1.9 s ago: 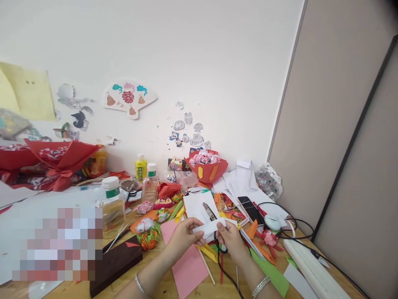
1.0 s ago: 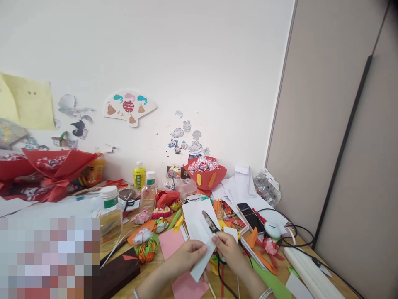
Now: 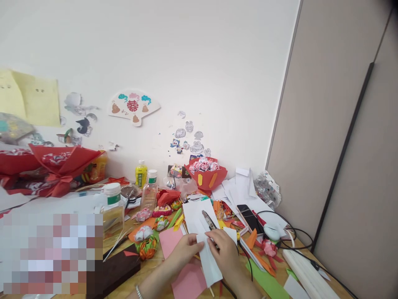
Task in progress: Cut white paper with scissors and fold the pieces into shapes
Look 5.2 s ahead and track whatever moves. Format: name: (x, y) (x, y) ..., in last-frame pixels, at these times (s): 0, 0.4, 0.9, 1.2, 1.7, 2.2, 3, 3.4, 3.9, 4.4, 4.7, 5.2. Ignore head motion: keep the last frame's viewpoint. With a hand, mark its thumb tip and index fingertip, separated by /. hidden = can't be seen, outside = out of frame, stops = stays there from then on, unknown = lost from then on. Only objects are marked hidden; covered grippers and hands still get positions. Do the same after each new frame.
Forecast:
folded white paper piece: (208, 260) (207, 265) (209, 265) (209, 265) (211, 263) (211, 264) (211, 260) (207, 256) (206, 258) (205, 233) (203, 225) (205, 225)
left hand: (209, 242)/(207, 245) (204, 233)/(201, 240) (205, 236)/(200, 241) (205, 238)/(200, 241) (206, 238)/(201, 243) (206, 239)/(200, 243) (203, 243)/(202, 250) (202, 244)/(201, 254) (203, 245)/(202, 256) (200, 231)/(197, 239) (204, 233)/(198, 239) (208, 237)/(199, 242)
right hand: (211, 238)/(204, 236) (206, 241)/(201, 241) (207, 242)/(202, 243) (206, 245)/(201, 244) (206, 242)/(205, 245) (206, 241)/(205, 244) (208, 241)/(204, 247) (209, 242)/(205, 246) (207, 243)/(205, 248) (211, 239)/(204, 237) (205, 244)/(202, 244) (205, 238)/(207, 238)

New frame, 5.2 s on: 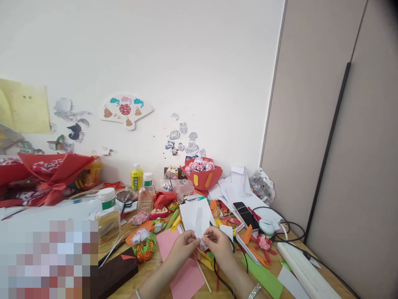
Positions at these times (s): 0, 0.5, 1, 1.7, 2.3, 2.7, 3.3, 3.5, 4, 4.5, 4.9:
folded white paper piece: (201, 224) (199, 228) (200, 227) (201, 227) (199, 228) (197, 238) (201, 253) (200, 255) (203, 259) stops
left hand: (204, 236)/(196, 242) (204, 238)/(200, 244) (205, 237)/(199, 245) (206, 241)/(200, 248) (206, 239)/(201, 247) (201, 232)/(198, 239) (198, 229)/(198, 240) (198, 229)/(195, 241) (201, 234)/(197, 244) (201, 235)/(198, 244) (200, 238)/(198, 246)
right hand: (202, 237)/(204, 237) (202, 241)/(202, 241) (204, 239)/(203, 237) (206, 234)/(204, 228) (204, 240)/(203, 227) (201, 244)/(203, 221) (203, 240)/(197, 232) (202, 240)/(195, 236) (202, 240)/(201, 243) (202, 240)/(202, 246) (201, 240)/(201, 248)

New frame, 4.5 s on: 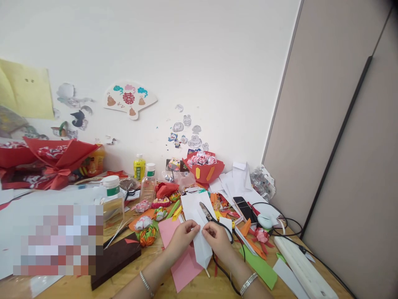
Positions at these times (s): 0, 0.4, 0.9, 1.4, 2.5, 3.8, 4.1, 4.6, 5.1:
folded white paper piece: (202, 248) (201, 249) (199, 243) (199, 225) (200, 219) (203, 219) (203, 220) (204, 232) (200, 226)
left hand: (202, 225)/(198, 233) (200, 227)/(199, 235) (196, 224)/(196, 229) (194, 221)/(193, 228) (205, 228)/(201, 231) (205, 228)/(198, 236) (204, 228)/(198, 236) (197, 236)/(195, 242) (196, 223)/(200, 218)
right hand: (203, 230)/(202, 235) (201, 230)/(201, 237) (205, 229)/(200, 228) (208, 229)/(201, 227) (204, 229)/(203, 227) (204, 230)/(204, 229) (205, 227)/(205, 227) (211, 219)/(209, 222) (207, 223)/(206, 219)

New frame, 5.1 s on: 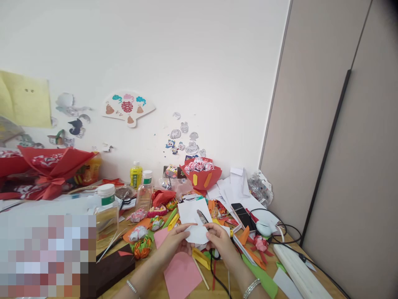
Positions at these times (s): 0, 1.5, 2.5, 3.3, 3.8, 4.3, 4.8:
folded white paper piece: (198, 235) (199, 244) (198, 250) (196, 256) (195, 260) (196, 255) (194, 236)
left hand: (193, 232)/(198, 227) (199, 235)/(195, 242) (198, 242)/(193, 250) (201, 252)/(195, 260) (202, 250)/(191, 259) (200, 248)/(191, 257) (197, 234)/(194, 240)
right hand: (205, 232)/(203, 228) (201, 237)/(202, 242) (200, 242)/(197, 247) (202, 242)/(198, 242) (200, 244)/(196, 243) (201, 241)/(199, 240) (200, 236)/(200, 230)

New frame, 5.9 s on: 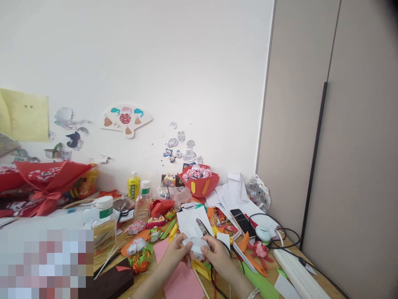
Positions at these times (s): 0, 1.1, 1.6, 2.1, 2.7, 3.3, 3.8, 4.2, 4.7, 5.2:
folded white paper piece: (196, 246) (198, 244) (198, 243) (197, 249) (196, 252) (196, 252) (197, 254) (198, 254) (198, 250) (196, 247)
left hand: (195, 240)/(190, 245) (193, 241)/(197, 239) (191, 238)/(197, 235) (195, 239)/(195, 245) (196, 249)/(195, 245) (198, 245)/(195, 250) (198, 244)/(194, 251) (198, 243)/(194, 254) (196, 241)/(192, 250) (192, 237)/(189, 246)
right hand: (199, 246)/(198, 243) (204, 242)/(198, 237) (204, 241)/(197, 235) (200, 246)/(194, 243) (198, 249)/(197, 252) (198, 250)/(198, 253) (199, 250)/(198, 252) (198, 249)/(198, 259) (200, 246)/(200, 257) (203, 243)/(203, 253)

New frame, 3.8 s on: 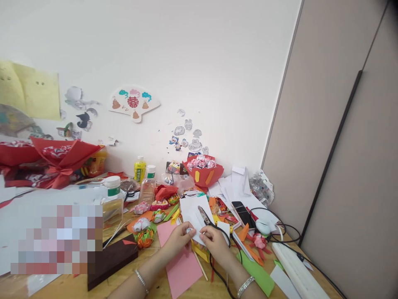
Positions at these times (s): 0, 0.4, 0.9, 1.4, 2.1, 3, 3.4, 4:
left hand: (199, 228)/(194, 234) (199, 228)/(194, 237) (197, 225)/(193, 233) (194, 221)/(190, 229) (195, 223)/(191, 230) (196, 227)/(193, 231) (194, 221)/(190, 229) (191, 218)/(187, 231)
right hand: (199, 234)/(198, 236) (199, 232)/(198, 241) (201, 230)/(200, 240) (204, 228)/(203, 237) (201, 233)/(200, 237) (197, 242)/(197, 245) (197, 239)/(197, 244) (195, 241)/(195, 241)

